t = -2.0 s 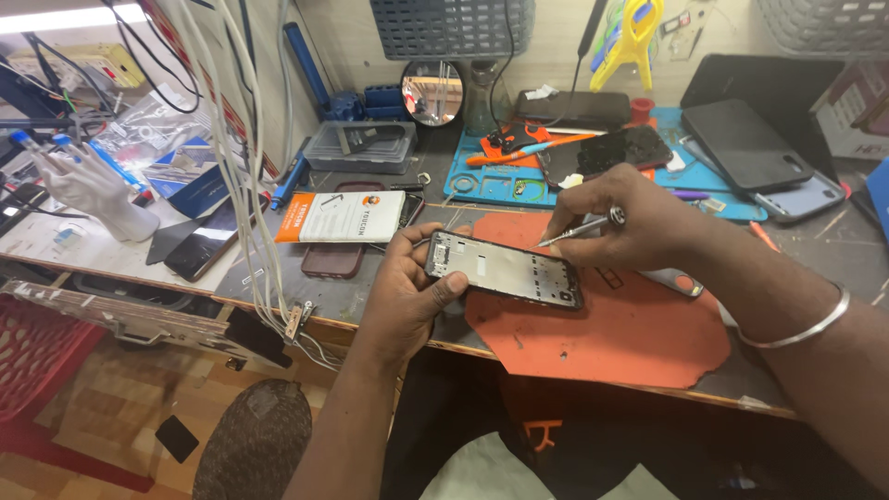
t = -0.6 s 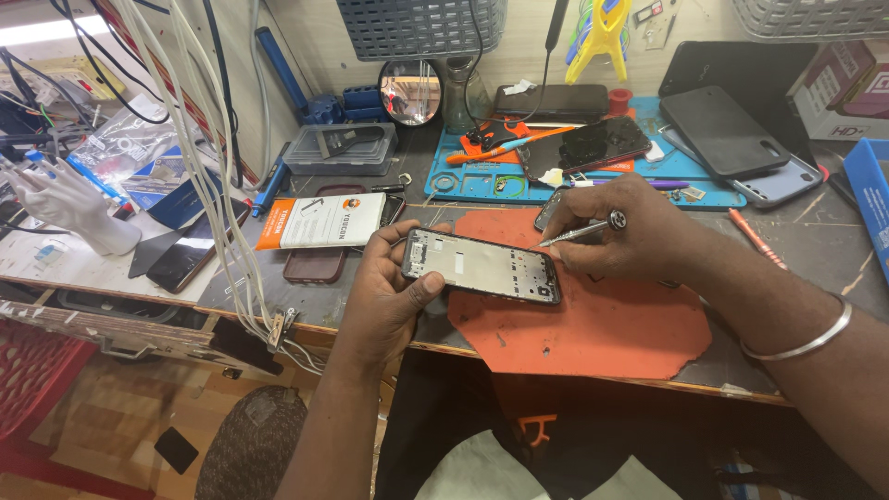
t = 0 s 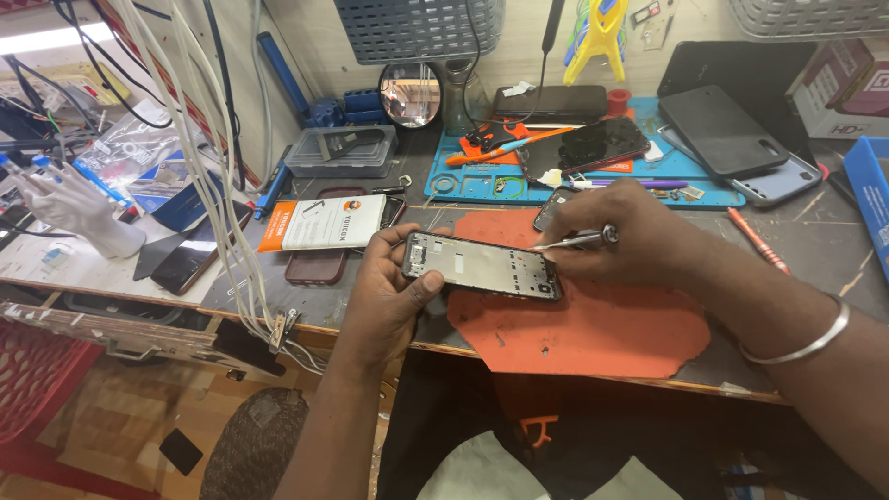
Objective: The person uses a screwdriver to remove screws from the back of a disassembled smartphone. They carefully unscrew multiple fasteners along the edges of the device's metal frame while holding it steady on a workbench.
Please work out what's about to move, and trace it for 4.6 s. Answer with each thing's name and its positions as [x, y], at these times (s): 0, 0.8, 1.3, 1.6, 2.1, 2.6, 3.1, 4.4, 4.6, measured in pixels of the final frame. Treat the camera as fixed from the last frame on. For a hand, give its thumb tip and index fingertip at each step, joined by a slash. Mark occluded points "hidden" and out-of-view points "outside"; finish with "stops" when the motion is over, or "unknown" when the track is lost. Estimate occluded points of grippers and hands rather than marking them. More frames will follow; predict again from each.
disassembled smartphone metal frame: [483, 268] [484, 265] [485, 266] [486, 267] [487, 271] [484, 269] [465, 261] [463, 276] [463, 294]
silver precision screwdriver: [576, 240] [554, 246] [543, 248] [544, 248] [545, 250] [580, 246] [594, 226] [592, 212] [587, 227]
left hand: [437, 274]/[418, 228] [436, 270]/[422, 227] [438, 273]/[422, 228] [442, 275]/[425, 230] [443, 279]/[425, 232] [442, 283]/[420, 233] [434, 283]/[399, 222] [494, 331]/[408, 262] [498, 347]/[409, 302]
right hand: [555, 266]/[552, 246] [535, 265]/[531, 246] [524, 267]/[515, 246] [520, 266]/[514, 248] [522, 268]/[514, 248] [561, 269]/[554, 252] [570, 254]/[572, 238] [558, 226]/[561, 209] [561, 249]/[558, 233]

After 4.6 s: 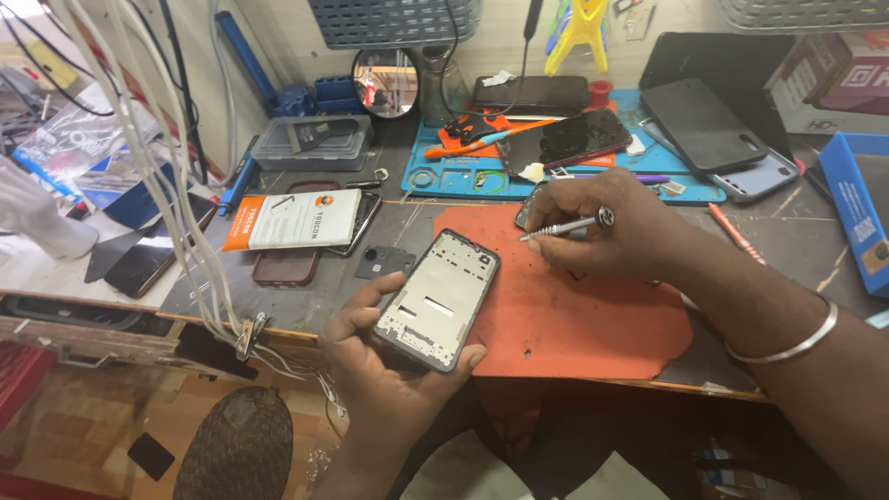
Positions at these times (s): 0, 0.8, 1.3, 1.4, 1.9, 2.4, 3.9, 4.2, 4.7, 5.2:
disassembled smartphone metal frame: [438, 300] [471, 328] [473, 311] [473, 311] [469, 307] [463, 295] [464, 299] [466, 298] [465, 304] [472, 305]
silver precision screwdriver: [567, 226] [553, 240] [561, 232] [561, 232] [547, 238] [555, 228] [537, 225] [530, 227] [518, 241] [543, 223]
left hand: [476, 356]/[379, 310] [448, 362]/[436, 337] [424, 345]/[448, 316] [424, 346]/[448, 316] [436, 346]/[445, 309] [414, 328]/[432, 295] [412, 332]/[434, 299] [410, 335]/[434, 302] [414, 336]/[438, 305] [421, 338]/[440, 307]
right hand: [541, 250]/[537, 233] [527, 257]/[522, 236] [535, 254]/[532, 240] [536, 254]/[530, 239] [527, 257]/[518, 242] [522, 251]/[521, 246] [503, 253]/[501, 245] [495, 258]/[491, 248] [492, 272]/[484, 258] [512, 252]/[511, 246]

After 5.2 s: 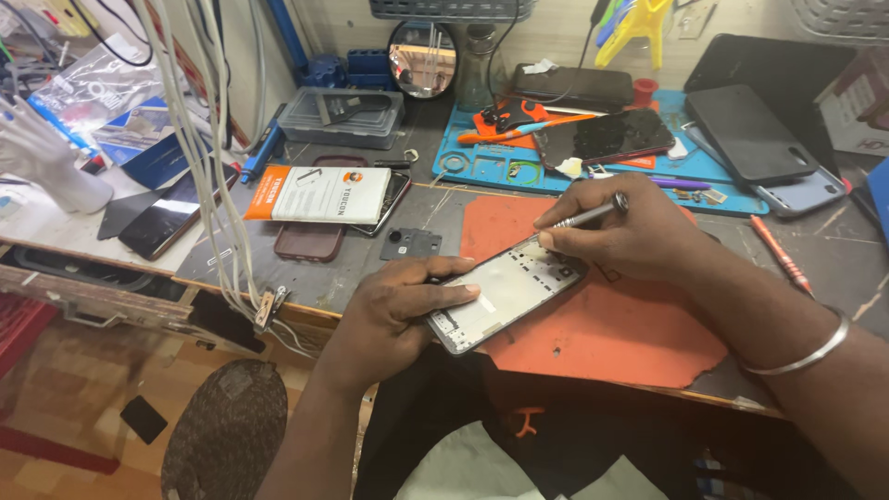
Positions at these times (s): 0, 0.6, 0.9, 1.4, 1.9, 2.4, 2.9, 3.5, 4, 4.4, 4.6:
disassembled smartphone metal frame: [506, 293] [529, 294] [536, 292] [508, 279] [506, 279] [507, 280] [503, 277] [507, 279] [504, 277] [508, 282] [508, 283]
silver precision screwdriver: [583, 217] [621, 169] [621, 175] [605, 233] [591, 247] [561, 250] [546, 252] [549, 251] [571, 229] [569, 240] [573, 239]
left hand: [449, 322]/[474, 291] [499, 325]/[516, 315] [515, 312]/[533, 295] [486, 293]/[488, 268] [485, 298]/[485, 269] [482, 297]/[490, 275] [483, 295]/[487, 270] [483, 296]/[486, 272] [482, 295]/[484, 266] [490, 307]/[486, 269] [489, 311]/[486, 273]
right hand: [548, 243]/[546, 237] [580, 183]/[580, 173] [577, 189]/[579, 177] [573, 250]/[580, 234] [566, 274]/[570, 260] [533, 281]/[531, 250] [536, 266]/[533, 256] [536, 270]/[533, 254] [556, 234]/[548, 218] [549, 250]/[547, 237] [550, 249]/[549, 233]

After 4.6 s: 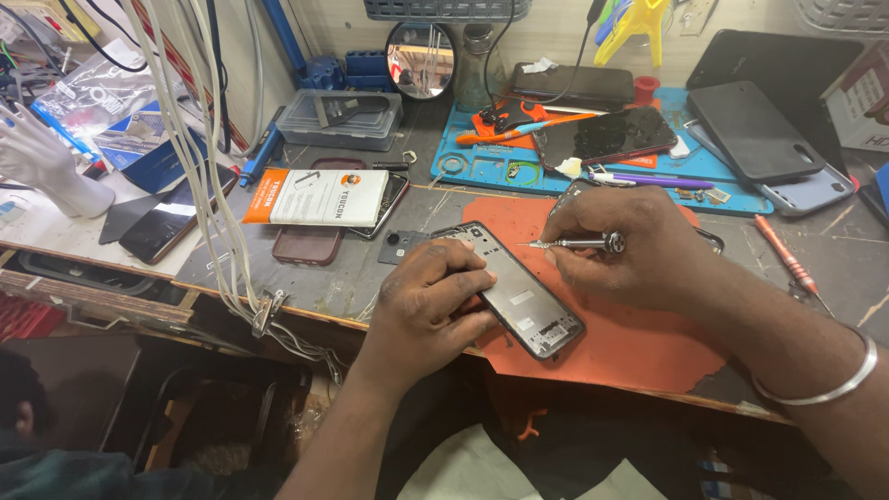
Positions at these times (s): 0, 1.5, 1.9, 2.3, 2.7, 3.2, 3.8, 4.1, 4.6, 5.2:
silver precision screwdriver: [578, 243] [588, 231] [588, 241] [583, 248] [580, 253] [579, 255] [577, 259] stops
left hand: [492, 317]/[488, 278] [505, 254]/[465, 229] [503, 242]/[464, 233] [500, 238]/[466, 233] [501, 239]/[467, 233] [500, 241]/[466, 236] [501, 241]/[466, 235] [501, 239]/[466, 234] [501, 237]/[468, 233] [481, 224]/[469, 229]
right hand: [554, 254]/[553, 238] [570, 243]/[569, 230] [572, 253]/[567, 242] [570, 261]/[561, 246] [565, 266]/[559, 250] [560, 268]/[558, 255] stops

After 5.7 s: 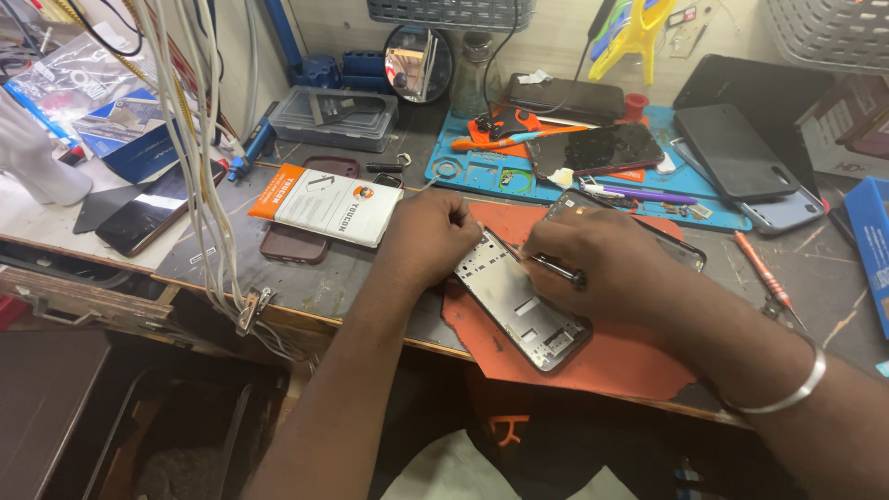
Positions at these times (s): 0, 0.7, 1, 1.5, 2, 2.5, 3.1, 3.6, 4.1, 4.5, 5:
silver precision screwdriver: [551, 265] [537, 257] [538, 252] [537, 248] [532, 244] [541, 245] [541, 245] [553, 254] [555, 255] [541, 253] [548, 250]
right hand: [535, 275]/[536, 262] [524, 269]/[526, 257] [519, 262]/[525, 250] [513, 262]/[512, 248] [513, 254]/[513, 244] [521, 257]/[519, 245] [519, 258]/[520, 246] [535, 261]/[540, 255] [535, 264]/[535, 258] [520, 265]/[523, 253] [534, 262]/[534, 254]

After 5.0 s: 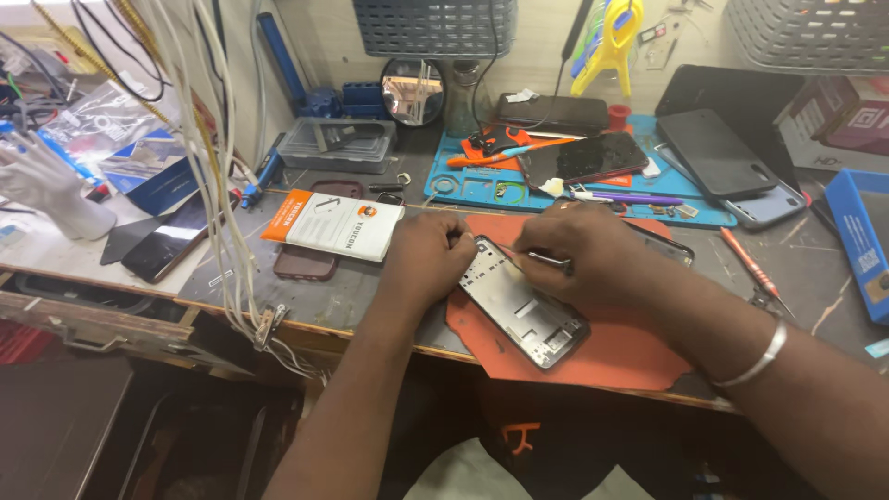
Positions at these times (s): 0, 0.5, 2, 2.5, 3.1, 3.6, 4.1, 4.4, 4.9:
right hand: [526, 267]/[526, 260] [507, 266]/[501, 252] [510, 257]/[504, 244] [509, 254]/[503, 241] [506, 257]/[501, 241] [522, 253]/[521, 250] [521, 268]/[515, 253] [516, 268]/[512, 250] [524, 264]/[521, 250]

